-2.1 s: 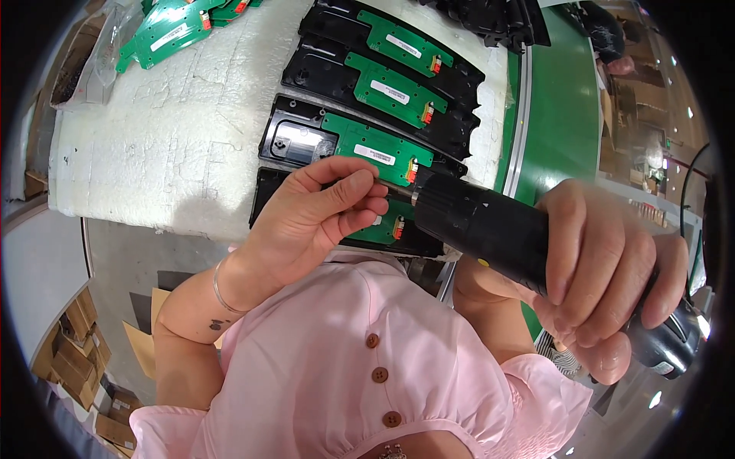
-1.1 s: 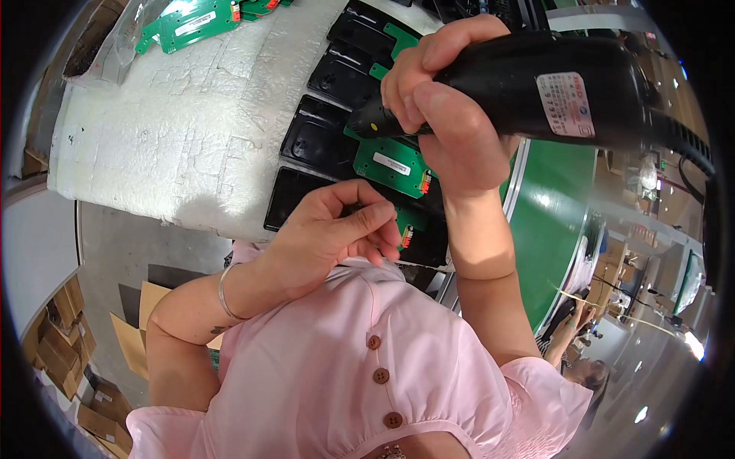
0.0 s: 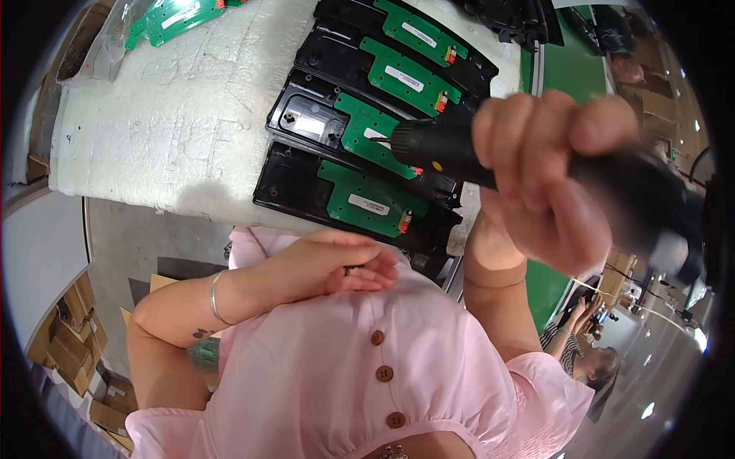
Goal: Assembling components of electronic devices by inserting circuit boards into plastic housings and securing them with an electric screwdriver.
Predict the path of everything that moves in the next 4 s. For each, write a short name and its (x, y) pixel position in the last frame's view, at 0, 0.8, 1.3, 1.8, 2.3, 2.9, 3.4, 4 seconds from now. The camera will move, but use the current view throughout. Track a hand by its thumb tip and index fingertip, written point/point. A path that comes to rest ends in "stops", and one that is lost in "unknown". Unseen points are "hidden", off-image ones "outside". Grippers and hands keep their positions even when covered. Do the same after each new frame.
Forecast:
black electric screwdriver: (546, 174) (527, 119) (563, 203) (564, 230) (550, 151) (583, 262) (585, 213) (565, 173)
handful of small black screws: (353, 269) (371, 208) (379, 207) (389, 205) (376, 195) (392, 202) (406, 207) hidden
left hand: (377, 236)/(398, 247) (403, 205)/(414, 216) (374, 157)/(390, 155) (389, 157)/(419, 166) (409, 191)/(423, 196) (393, 159)/(409, 162) (418, 165)/(443, 182) (417, 184)/(430, 188)
right hand: (566, 207)/(595, 134) (484, 113)/(488, 60) (598, 251)/(655, 212) (597, 294)/(641, 246) (523, 147)/(533, 96) (607, 350)/(648, 317) (582, 232)/(611, 185) (533, 162)/(544, 126)

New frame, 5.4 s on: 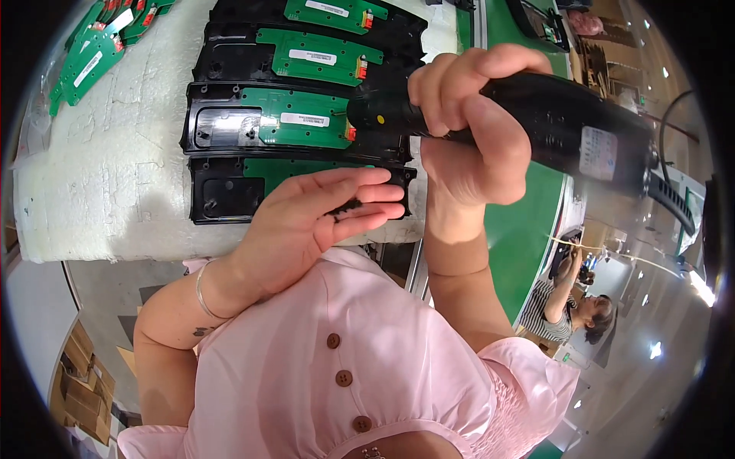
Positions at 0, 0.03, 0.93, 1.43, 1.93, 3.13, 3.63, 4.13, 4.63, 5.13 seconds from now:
black electric screwdriver: (505, 120) (505, 117) (533, 206) (526, 121) (489, 53) (532, 116) (520, 94) (563, 167) (538, 261) (531, 239)
handful of small black screws: (346, 207) (344, 208) (337, 194) (333, 187) (305, 178) (351, 208) (325, 180) (343, 191) (361, 203) (354, 224)
left hand: (348, 160)/(381, 165) (347, 164)/(380, 167) (318, 132)/(340, 140) (335, 140)/(373, 142) (337, 160)/(349, 171) (357, 171)/(384, 176) (360, 176)/(367, 177) (351, 158)/(363, 156) (365, 160)/(379, 170) (363, 170)/(397, 188)
right hand: (464, 91)/(506, 57) (465, 90)/(501, 53) (610, 312)/(653, 264) (511, 113)/(546, 39) (454, 41)/outside (527, 110)/(530, 65) (497, 85)/(499, 53) (571, 175)/(595, 132) (570, 341)/(615, 305) (552, 277)/(579, 245)

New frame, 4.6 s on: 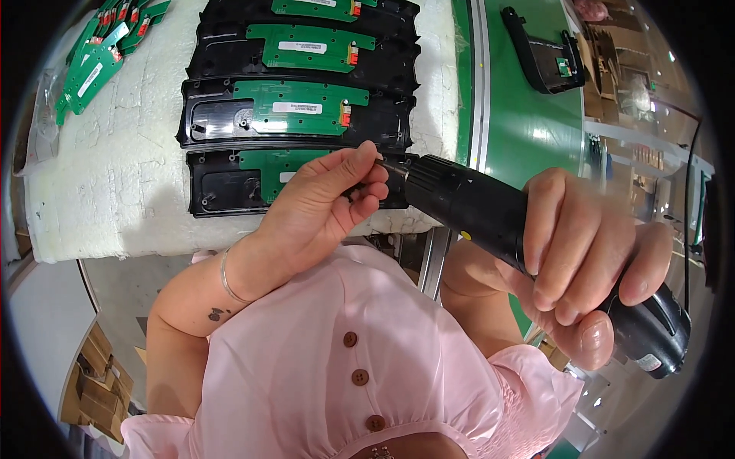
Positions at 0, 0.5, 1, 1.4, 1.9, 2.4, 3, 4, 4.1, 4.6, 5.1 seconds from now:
black electric screwdriver: (540, 239) (530, 214) (516, 196) (504, 194) (519, 280) (488, 195) (474, 143) (472, 214) (465, 198) (456, 185) (470, 293)
handful of small black screws: (355, 190) (350, 213) (329, 189) (311, 171) (320, 200) (329, 228) (312, 201) (324, 237) (329, 236) (299, 221) hidden
left hand: (356, 146)/(373, 155) (355, 156)/(394, 175) (335, 158)/(350, 176) (348, 160)/(358, 157) (341, 184)/(358, 184) (338, 183)/(368, 195) (342, 194)/(358, 187) (329, 193)/(364, 204) (328, 202)/(360, 208) (328, 210)/(341, 205) (314, 199)/(335, 199)
right hand: (581, 336)/(634, 291) (558, 259)/(587, 218) (509, 199)/(520, 140) (479, 190)/(499, 139) (560, 391)/(611, 343) (490, 206)/(513, 134) (440, 153)/(435, 85) (492, 249)/(518, 188) (474, 212)/(484, 140) (430, 184)/(431, 120) (499, 393)/(569, 355)

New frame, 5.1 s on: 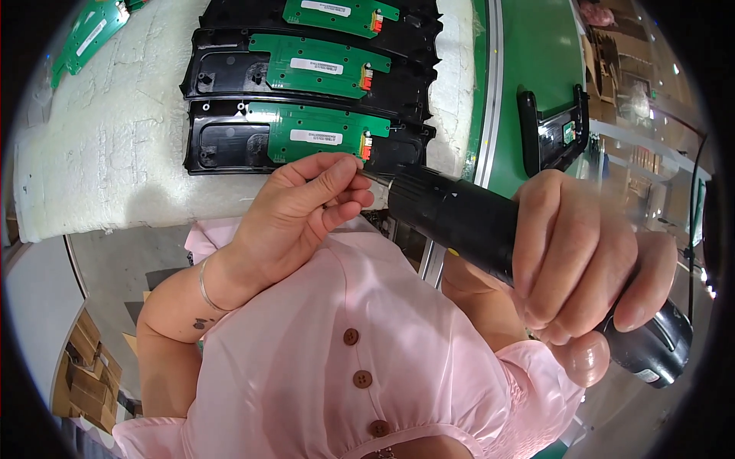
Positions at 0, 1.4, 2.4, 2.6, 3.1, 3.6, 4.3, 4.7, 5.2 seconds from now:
black electric screwdriver: (534, 255) (515, 198) (521, 284) (506, 279) (470, 196) (476, 208) (452, 258) (407, 195) (403, 253)
handful of small black screws: hidden (319, 196) hidden hidden (329, 228) (289, 202) (309, 220) (304, 229) (263, 207)
left hand: (336, 160)/(358, 163) (352, 191)/(363, 189) (333, 182)/(353, 184) (327, 179)/(354, 187) (335, 197)/(363, 202) (315, 192)/(333, 189) (301, 169)/(341, 179) (300, 196)/(331, 201) (289, 191)/(306, 179)
right hand: (570, 360)/(630, 314) (523, 247)/(558, 179) (546, 394)/(602, 352) (528, 395)/(588, 353) (470, 221)/(503, 127) (471, 250)/(520, 171) (478, 360)/(554, 302) (393, 201)/(399, 73) (436, 348)/(497, 313)

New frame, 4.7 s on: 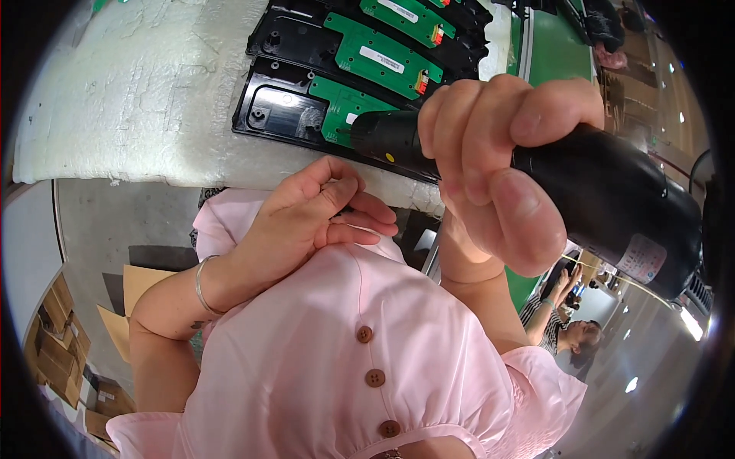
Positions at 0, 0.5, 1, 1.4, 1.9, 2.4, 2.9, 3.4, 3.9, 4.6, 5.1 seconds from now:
black electric screwdriver: (528, 174) (547, 208) (548, 251) (543, 131) (539, 111) (555, 227) (548, 103) (535, 72) (561, 156) (576, 221) (570, 212)
handful of small black screws: (345, 211) (309, 181) (334, 193) (352, 202) (323, 173) (340, 183) (356, 192) (344, 176) (332, 160) hidden hidden
left hand: (349, 177)/(374, 189) (342, 170)/(357, 163) (343, 156)/(366, 164) (357, 158)/(389, 167) (355, 161)/(368, 162) (346, 136)/(366, 141) (357, 147)/(392, 158) (362, 160)/(381, 173) (369, 152)/(388, 140) (358, 138)/(372, 138) (347, 132)/(365, 137)
right hand: (513, 178)/(541, 96) (543, 287)/(615, 224) (567, 380)/(627, 328) (545, 147)/(552, 61) (517, 129)/(529, 52) (593, 374)/(643, 325) (547, 121)/(563, 47) (524, 88)/(521, 19) (606, 267)/(661, 201) (603, 337)/(651, 297) (614, 324)/(657, 292)

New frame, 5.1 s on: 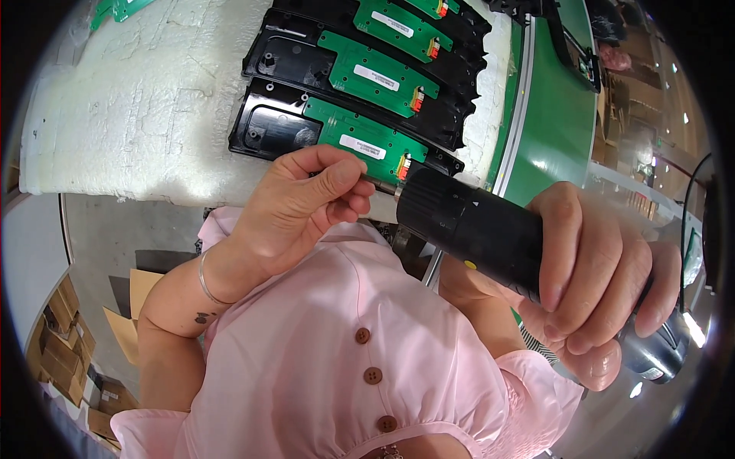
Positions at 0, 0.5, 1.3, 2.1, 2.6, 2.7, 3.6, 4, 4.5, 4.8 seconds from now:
black electric screwdriver: (542, 258) (483, 97) (547, 79) (512, 125) (512, 125) (512, 125) (512, 125) (512, 125) (512, 125) hidden
handful of small black screws: hidden (361, 195) (346, 190) hidden hidden hidden hidden hidden hidden hidden
black housing with green circuit board: (348, 141) (348, 141) (348, 141) (348, 141) (348, 141) (348, 141) (381, 97) (367, 123) (369, 112) (380, 99)
black housing with green circuit board: (363, 73) (363, 73) (363, 73) (363, 73) (363, 73) (363, 73) (363, 73) (369, 92) (373, 87) (387, 69)
black housing with green circuit board: (380, 22) (380, 22) (380, 22) (380, 22) (380, 22) (380, 22) (380, 22) (382, 26) outside outside
black housing with green circuit board: (427, 6) (427, 6) (427, 6) (427, 6) (427, 6) (427, 6) (427, 6) (427, 6) (427, 6) outside
left hand: (338, 160)/(357, 164) (386, 153)/(409, 170) (372, 145)/(396, 158) unknown
right hand: (587, 361)/(638, 332) (525, 99)/outside (587, 86)/outside (550, 170)/(578, 145) (577, 359)/(591, 358) (571, 357)/(586, 357) (504, 392)/(500, 414) (426, 53)/(434, 21) outside (408, 16)/outside

